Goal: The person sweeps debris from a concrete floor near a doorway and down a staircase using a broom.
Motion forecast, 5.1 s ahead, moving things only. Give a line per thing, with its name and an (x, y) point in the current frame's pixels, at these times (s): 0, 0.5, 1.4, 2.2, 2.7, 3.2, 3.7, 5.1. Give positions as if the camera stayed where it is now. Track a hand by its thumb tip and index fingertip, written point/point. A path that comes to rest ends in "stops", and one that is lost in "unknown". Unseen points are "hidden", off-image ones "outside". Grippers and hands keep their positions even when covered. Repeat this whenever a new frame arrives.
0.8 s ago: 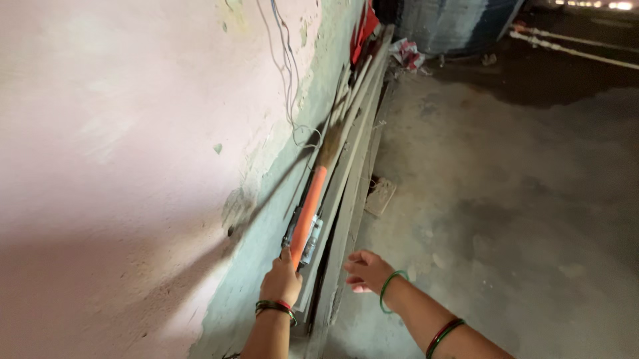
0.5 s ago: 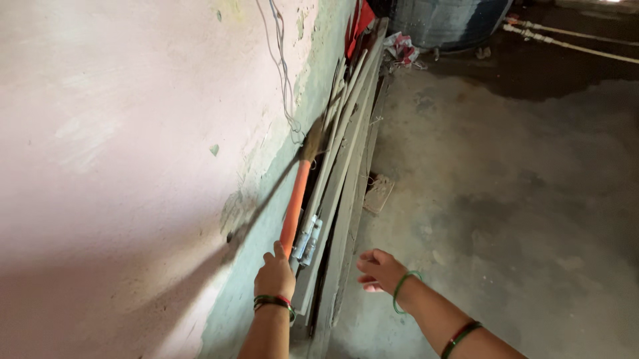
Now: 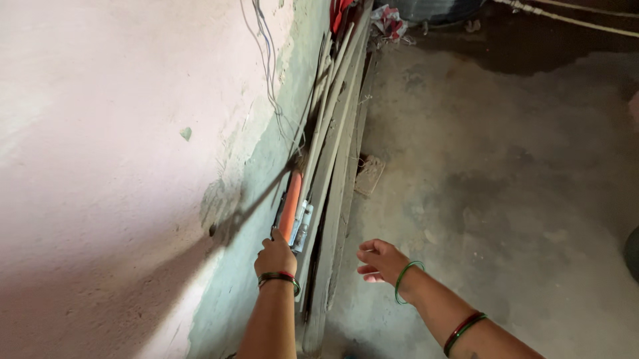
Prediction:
short broom with orange handle: (295, 185) (290, 208) (290, 208) hidden hidden hidden hidden hidden
left hand: (281, 249)/(272, 231) (299, 235)/(303, 228) outside outside outside outside outside outside
right hand: (359, 252)/(359, 250) (350, 246)/(348, 243) outside outside outside outside outside outside

